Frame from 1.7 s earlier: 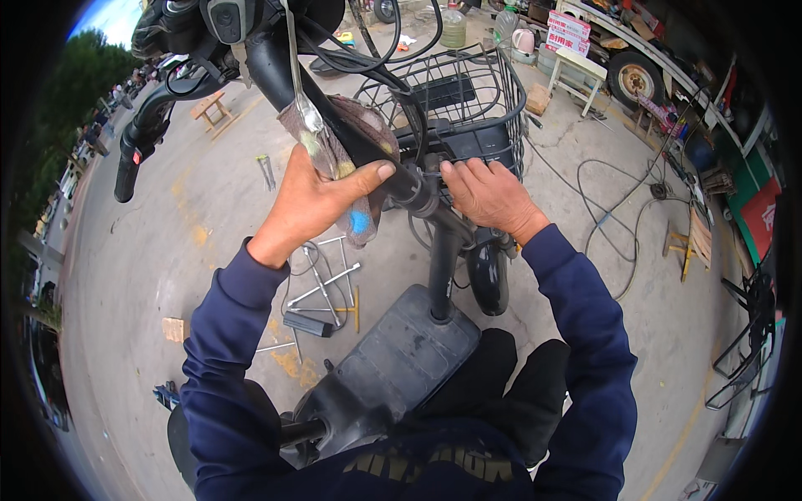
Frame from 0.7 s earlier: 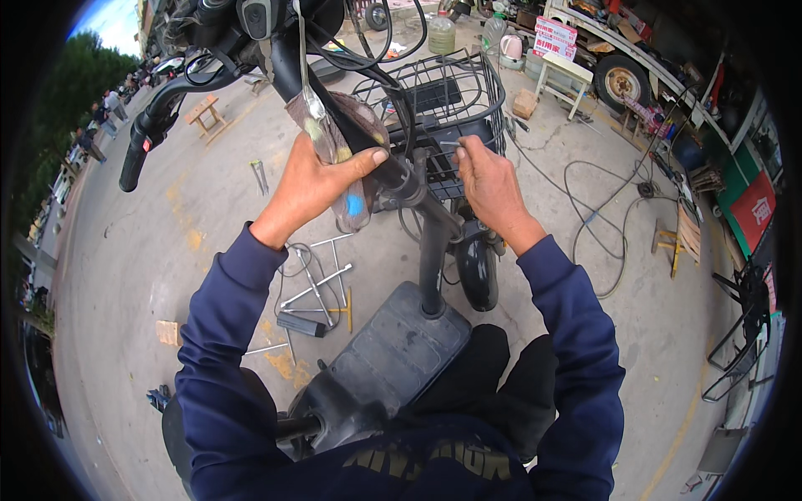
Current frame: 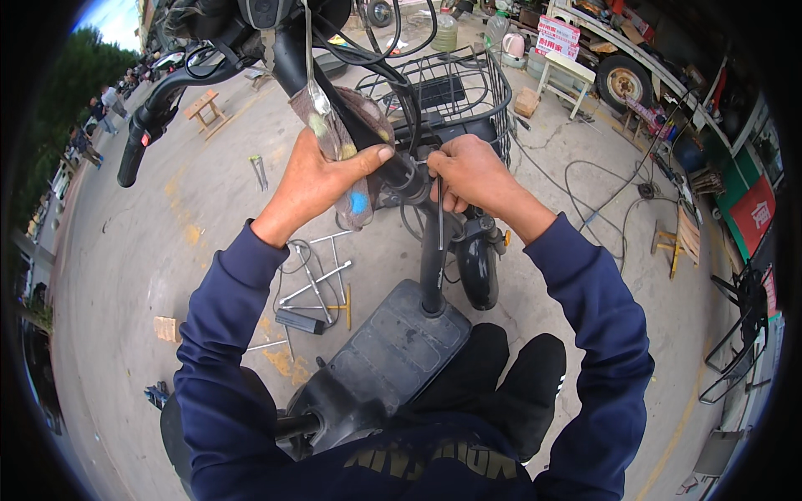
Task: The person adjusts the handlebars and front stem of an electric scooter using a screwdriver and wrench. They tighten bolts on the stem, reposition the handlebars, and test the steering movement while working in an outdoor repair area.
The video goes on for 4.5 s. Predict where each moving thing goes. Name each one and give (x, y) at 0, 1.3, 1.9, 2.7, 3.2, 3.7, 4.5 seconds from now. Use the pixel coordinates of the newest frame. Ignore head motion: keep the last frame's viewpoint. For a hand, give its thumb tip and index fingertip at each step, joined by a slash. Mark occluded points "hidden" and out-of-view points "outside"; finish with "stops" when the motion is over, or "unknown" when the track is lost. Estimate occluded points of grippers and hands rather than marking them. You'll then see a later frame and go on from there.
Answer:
L-shaped metal hex key: (440, 207) (452, 190) (443, 201) (430, 218) (442, 198) (409, 203) (436, 158)
black scooter handlebar with headlight and stem: (278, 20) (325, 8) (324, 7) (279, 33) (284, 36) (280, 40) (286, 36)
left hand: (387, 154)/(375, 130) (405, 155)/(386, 148) (403, 162)/(382, 152) (389, 156)/(380, 130) stops
right hand: (432, 161)/(437, 180) (432, 220)/(435, 163) (465, 172)/(461, 159) (430, 161)/(436, 184) (427, 155)/(430, 177) (411, 168)/(424, 172) (462, 172)/(447, 149)

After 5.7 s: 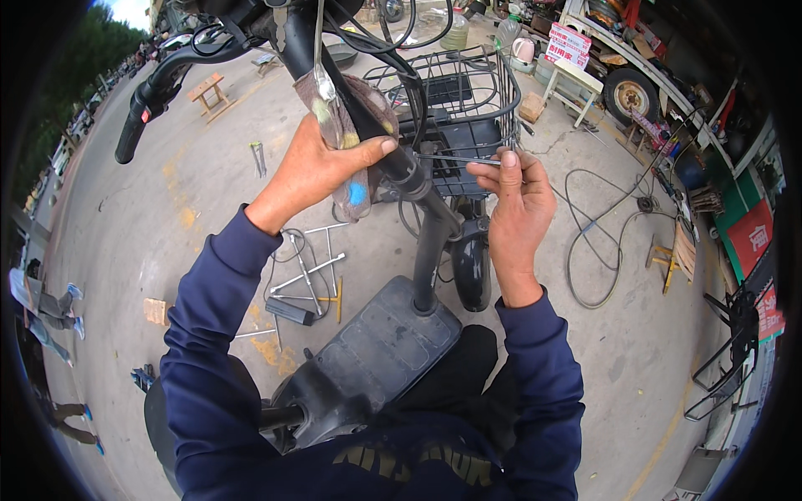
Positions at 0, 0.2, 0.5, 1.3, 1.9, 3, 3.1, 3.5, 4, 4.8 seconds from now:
black scooter handlebar with headlight and stem: (291, 15) (293, 14) (293, 16) (295, 24) (286, 16) (294, 11) (283, 13) (318, 1) outside (265, 4)
left hand: (392, 144)/(381, 118) (394, 144)/(381, 118) (393, 144)/(379, 115) (392, 148)/(384, 120) (388, 148)/(378, 118) (394, 145)/(383, 119) (387, 147)/(378, 120) (404, 155)/(394, 126) (408, 152)/(396, 123) (384, 150)/(374, 119)
right hand: (509, 152)/(496, 151) (508, 152)/(494, 152) (506, 154)/(495, 162) (513, 184)/(499, 162) (491, 195)/(484, 191) (484, 151)/(472, 167) (477, 149)/(469, 165) (497, 152)/(485, 169) (497, 159)/(488, 163) (523, 162)/(499, 133)

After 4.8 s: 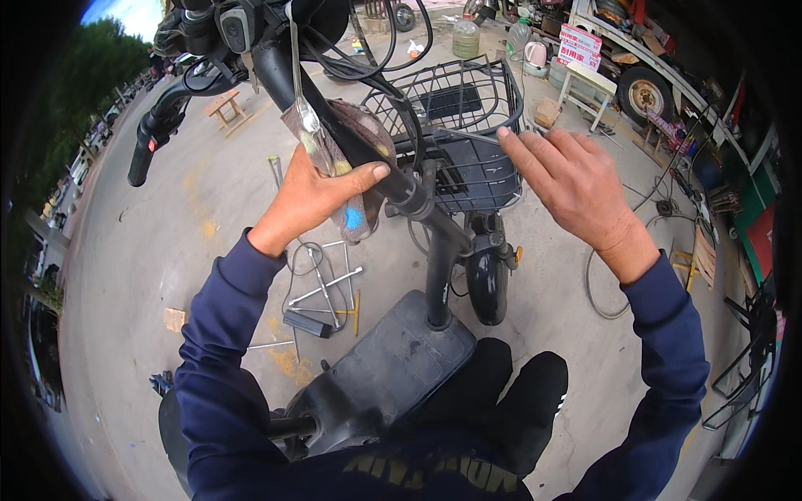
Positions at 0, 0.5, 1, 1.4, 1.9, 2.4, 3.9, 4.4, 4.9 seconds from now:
right hand: (528, 179)/(502, 150) (487, 203)/(480, 211) (492, 176)/(479, 201) (482, 172)/(479, 200) (493, 196)/(493, 188) (496, 213)/(476, 201) (500, 178)/(489, 195) (508, 211)/(498, 188) (488, 209)/(476, 200)

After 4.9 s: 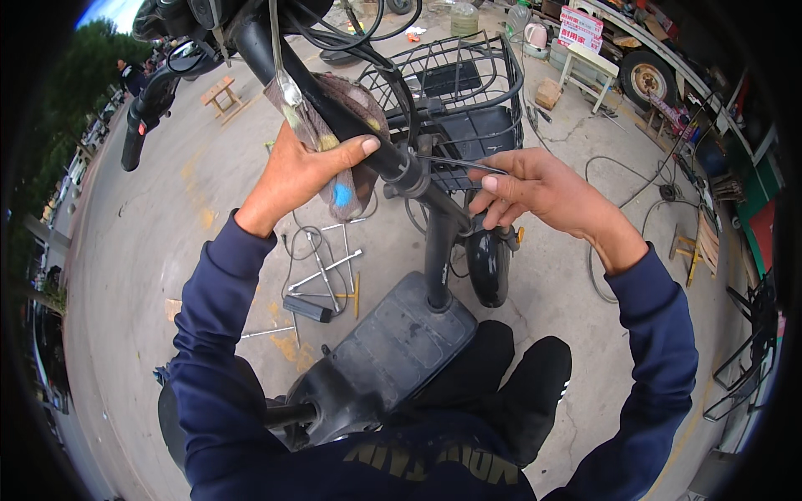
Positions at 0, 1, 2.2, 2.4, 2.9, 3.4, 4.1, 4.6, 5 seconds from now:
L-shaped metal hex key: (469, 164) (451, 166) (545, 348) (521, 389) (500, 442) hidden hidden (646, 138) (581, 90)
black scooter handlebar with headlight and stem: (236, 20) (242, 27) (182, 19) (172, 15) (155, 85) (227, 133) (208, 212) (209, 231) (231, 147)
left hand: (373, 144)/(362, 117) (376, 145)/(365, 117) (301, 133)/(307, 128) (272, 144)/(280, 141) (286, 199)/(276, 200) (160, 149)/(190, 216) (235, 220)/(216, 279) (228, 241)/(200, 292) (278, 148)/(241, 241)
right hand: (487, 182)/(474, 173) (484, 180)/(481, 197) (550, 364)/(550, 364) (529, 409)/(531, 405) (504, 452)/(503, 457) (608, 400)/(600, 408) (620, 165)/(624, 183) (642, 141)/(654, 155) (578, 95)/(594, 103)

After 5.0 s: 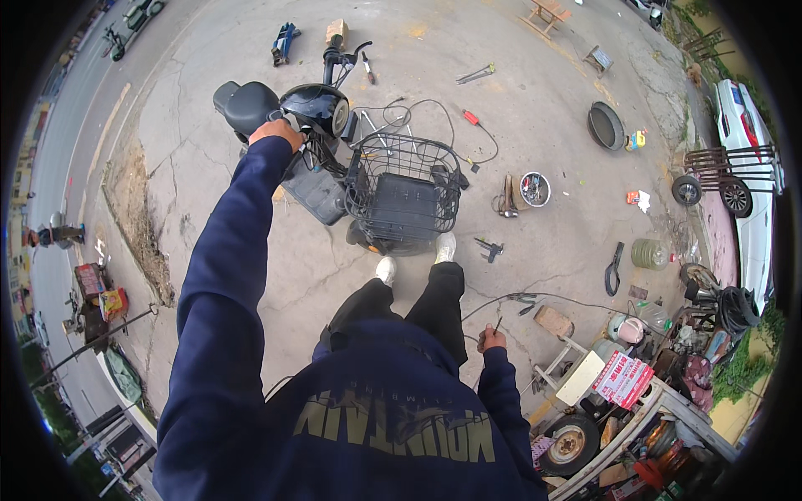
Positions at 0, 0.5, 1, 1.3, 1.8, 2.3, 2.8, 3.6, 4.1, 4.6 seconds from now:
L-shaped metal hex key: (496, 326) hidden hidden hidden hidden (402, 103) (349, 123) (349, 95) (349, 75) (346, 55)
black scooter handlebar with headlight and stem: (313, 113) (284, 140) (292, 126) (297, 120) (293, 121) (298, 118) (299, 117) (287, 127) (289, 115) (293, 104)
left hand: (305, 134)/(284, 134) (262, 168)/(242, 174) (266, 150)/(249, 154) (274, 146)/(255, 152) (273, 148)/(253, 157) (277, 147)/(259, 157) (269, 138)/(259, 137) (227, 152)/(240, 138) (227, 153)/(243, 139) (252, 147)/(256, 136)
right hand: (490, 321)/(482, 334) (441, 222)/(446, 208) (426, 211)/(434, 187) (431, 206)/(435, 182) (437, 204)/(434, 178) (389, 109)/(382, 128) (349, 97)/(345, 106) (328, 97)/(324, 102) (325, 78)/(320, 83) (316, 66)/(312, 71)

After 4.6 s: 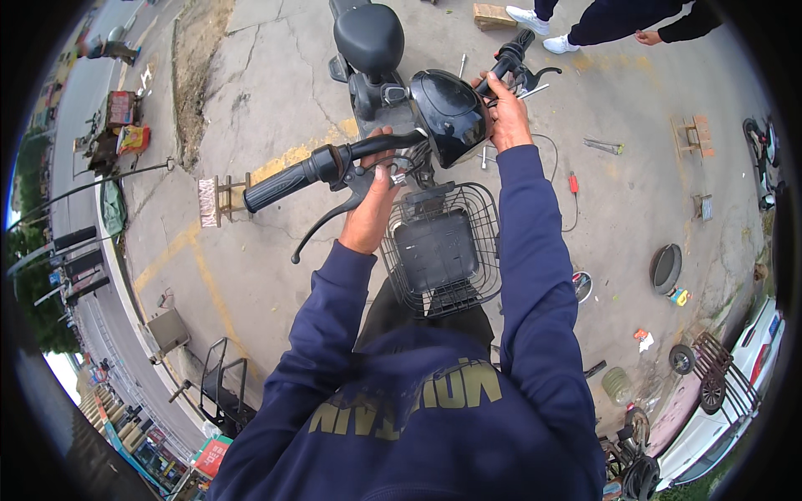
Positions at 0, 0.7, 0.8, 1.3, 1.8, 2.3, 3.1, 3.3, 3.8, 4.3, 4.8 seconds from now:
L-shaped metal hex key: (533, 91) (532, 70) (527, 77) (523, 76) (576, 157) (526, 148) (456, 139) (441, 138) (426, 171) hidden hidden
black scooter handlebar with headlight and stem: (445, 115) (452, 105) (446, 108) (431, 102) (485, 143) (464, 282) (449, 302) (447, 306) (455, 310) (451, 307) (433, 276)
black stem clamp collar: hidden hidden hidden hidden hidden (424, 171) (424, 171) (424, 171) (433, 163) (533, 221) (479, 258)
left hand: (372, 161)/(379, 131) (412, 170)/(397, 126) (384, 163)/(383, 125) (322, 130)/(352, 107) (383, 189)/(400, 144) (386, 314)/(393, 286) (349, 309)/(380, 306) (353, 303)/(374, 303) (370, 314)/(385, 308) (366, 301)/(376, 301) (379, 318)/(382, 307)
right hand: (492, 76)/(483, 77) (483, 61)/(475, 60) (485, 65)/(477, 67) (482, 66)/(477, 70) (545, 121)/(534, 111) (536, 298)/(517, 276) (522, 245)/(517, 241) (441, 147)/(445, 137) (433, 176)/(439, 157) (518, 219)/(532, 211) (470, 262)/(489, 261)

